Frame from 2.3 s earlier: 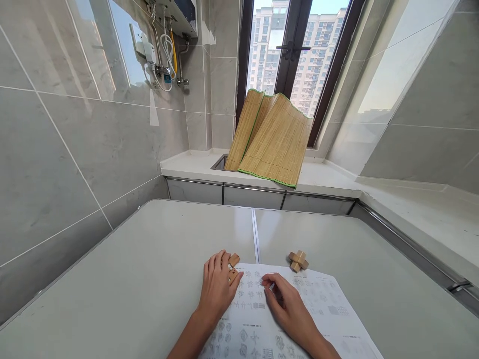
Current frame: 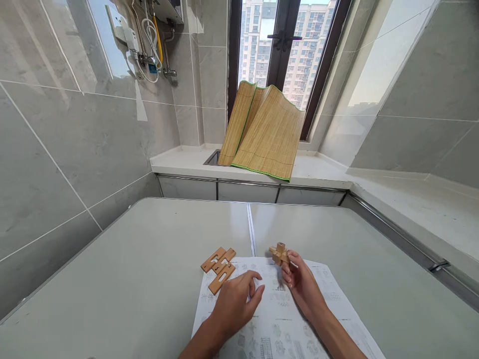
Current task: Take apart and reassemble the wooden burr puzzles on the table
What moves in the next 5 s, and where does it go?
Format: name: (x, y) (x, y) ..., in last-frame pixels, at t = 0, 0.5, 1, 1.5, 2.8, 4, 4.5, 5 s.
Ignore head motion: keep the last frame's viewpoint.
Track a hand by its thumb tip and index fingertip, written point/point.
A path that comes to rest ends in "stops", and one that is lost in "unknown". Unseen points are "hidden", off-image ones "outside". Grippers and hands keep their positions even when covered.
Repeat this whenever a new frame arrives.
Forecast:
light wooden burr puzzle: (279, 254) (263, 275) (259, 274) (262, 278) (257, 269) (253, 274) (246, 273) (242, 270)
left hand: (261, 288)/(260, 285) (267, 292)/(263, 268) (264, 287)/(256, 269) (270, 294)/(259, 269) (260, 282)/(249, 262) (254, 289)/(249, 263) (248, 282)/(252, 265) (240, 265)/(235, 252)
right hand: (289, 254)/(289, 259) (276, 271)/(275, 277) (263, 285)/(259, 291) (265, 289)/(262, 275) (265, 272)/(261, 268) (263, 276)/(267, 281) (259, 285)/(250, 286) (270, 268)/(265, 275)

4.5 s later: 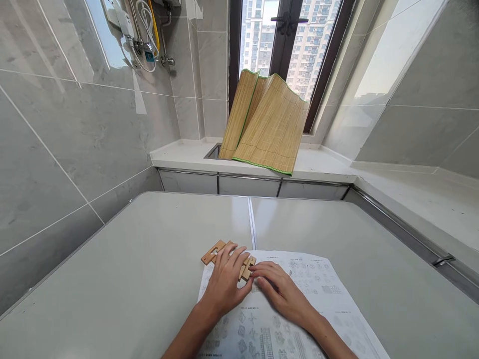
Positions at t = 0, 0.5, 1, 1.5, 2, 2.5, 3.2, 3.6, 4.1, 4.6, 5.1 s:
brown notched wooden puzzle piece: (223, 253) (223, 253) (223, 253) (223, 253) (223, 253) (222, 253) (218, 258) (217, 259) (217, 259) (217, 261) (210, 263)
left hand: (248, 275)/(252, 259) (240, 258)/(235, 245) (197, 237)/(198, 236) (212, 249)/(215, 249) (220, 257)/(221, 249) (222, 260)/(223, 257) (219, 266)/(218, 257) (218, 267)/(215, 254) (210, 269)/(212, 258) (205, 272)/(208, 262) (201, 271)/(203, 256)
right hand: (259, 278)/(250, 279) (270, 261)/(265, 268) (269, 263)/(266, 271) (268, 265)/(266, 273) (268, 265)/(265, 273) (268, 267)/(266, 275) (268, 267)/(267, 275) (269, 267)/(267, 275) (269, 266)/(267, 274) (270, 266)/(268, 275) (270, 270)/(268, 278)

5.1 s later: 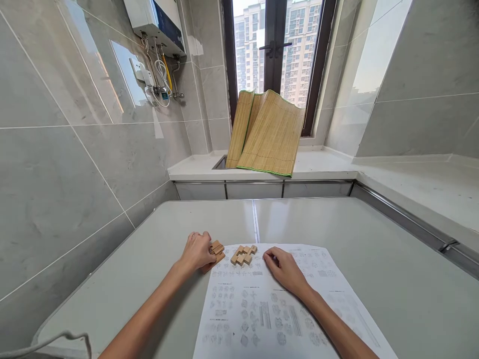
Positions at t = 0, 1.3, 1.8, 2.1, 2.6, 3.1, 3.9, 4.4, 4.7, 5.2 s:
brown slotted wooden puzzle piece: (214, 245) (220, 248) (223, 245) (219, 245) (261, 254) (271, 244) (268, 240) (266, 238) (266, 236) (272, 240)
brown notched wooden puzzle piece: (217, 250) (230, 248) (230, 250) (225, 245) (270, 258) (283, 242) (284, 240) (280, 237) (280, 237) (283, 240)
brown slotted wooden puzzle piece: (219, 257) (220, 253) (222, 247) (218, 246) (261, 264) (268, 250) (269, 245) (267, 240) (266, 235) (267, 236)
left hand: (211, 258)/(212, 247) (215, 251)/(217, 248) (229, 256)/(220, 255) (226, 251)/(214, 253) (275, 257)/(266, 271) (276, 237)/(281, 244) (278, 240)/(279, 237) (271, 234)/(280, 241) (273, 236)/(279, 239) (278, 245)/(278, 235)
right hand: (266, 255)/(266, 264) (267, 255)/(267, 263) (267, 254)/(267, 264) (266, 255)/(266, 264) (271, 246)/(272, 256) (287, 233)/(288, 240) (291, 230)/(295, 242) (288, 230)/(288, 237) (287, 231)/(289, 238) (283, 234)/(286, 241)

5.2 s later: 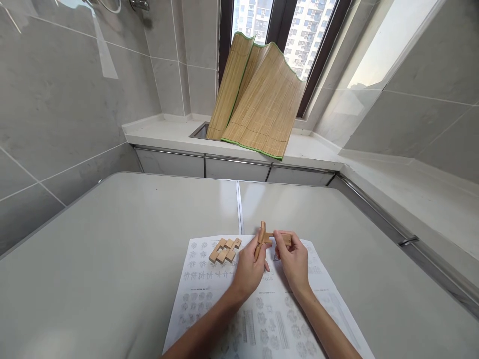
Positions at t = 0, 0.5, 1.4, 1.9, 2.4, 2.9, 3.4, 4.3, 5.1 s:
brown notched wooden puzzle piece: (275, 238) (267, 238) (266, 234) (262, 230) (266, 230) (267, 229) (276, 226) (280, 225) (280, 225)
brown slotted wooden puzzle piece: (263, 238) (258, 233) (261, 226) (270, 232) (272, 234) (274, 235) (277, 232) stops
left hand: (269, 245)/(268, 231) (263, 239)/(262, 227) (253, 243)/(259, 229) (257, 254)/(268, 239) (255, 249)/(263, 239) (257, 249)/(266, 238) unknown
right hand: (277, 232)/(276, 238) (276, 233)/(272, 248) (271, 237)/(266, 244) (272, 236)/(268, 249) (270, 240)/(271, 258) (271, 238)/(270, 254) (274, 237)/(269, 244) (278, 236)/(273, 241) (279, 234)/(277, 242)

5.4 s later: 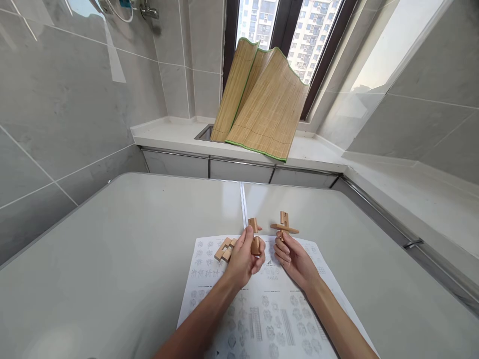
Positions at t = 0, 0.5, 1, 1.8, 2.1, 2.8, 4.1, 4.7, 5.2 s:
light wooden burr puzzle: (225, 249) (225, 249) (225, 249) (225, 249) (225, 249) (225, 249) (225, 249) (225, 249) (237, 255)
brown slotted wooden puzzle piece: (254, 236) (260, 227) (276, 236) (271, 234) (273, 234) (282, 250) (307, 232) (309, 239) (309, 239)
brown notched wooden puzzle piece: (284, 223) (281, 224) (272, 227) (272, 227) (272, 228) (280, 244) (307, 234) (309, 238) (309, 238)
brown slotted wooden puzzle piece: (284, 228) (283, 229) hidden hidden hidden (279, 248) (310, 234) (310, 238) (310, 238)
left hand: (253, 225)/(262, 232) (260, 229)/(264, 232) (269, 235)/(275, 234) (266, 233)/(272, 233) (265, 232)/(269, 234) (275, 241)/(273, 252) (273, 240)/(277, 248) (223, 232)/(224, 234) (221, 252)/(227, 243)
right hand: (283, 233)/(280, 238) (285, 233)/(284, 244) (282, 241)/(286, 254) (281, 241)/(284, 255) (280, 241)/(282, 256) (278, 261)/(280, 277) (307, 228)/(307, 235) (267, 249)/(268, 253) (248, 281)/(241, 254)

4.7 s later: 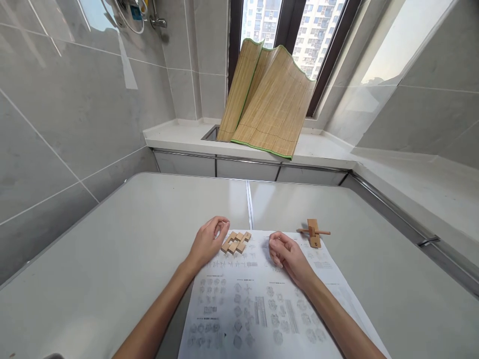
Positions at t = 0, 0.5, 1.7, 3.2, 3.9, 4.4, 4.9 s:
light wooden burr puzzle: (236, 241) (239, 244) (240, 243) (245, 252) (246, 254) (234, 239) (234, 237)
left hand: (228, 225)/(230, 228) (227, 244)/(232, 236) (241, 256)/(237, 230) (256, 272)/(249, 244) (256, 279)/(251, 248) (245, 247)/(237, 233) (244, 244)/(236, 229)
right hand: (270, 241)/(272, 245) (253, 271)/(245, 245) (259, 247)/(259, 246) (257, 255)/(252, 247) (254, 257)/(255, 252) (253, 257)/(253, 250) (249, 270)/(240, 252)

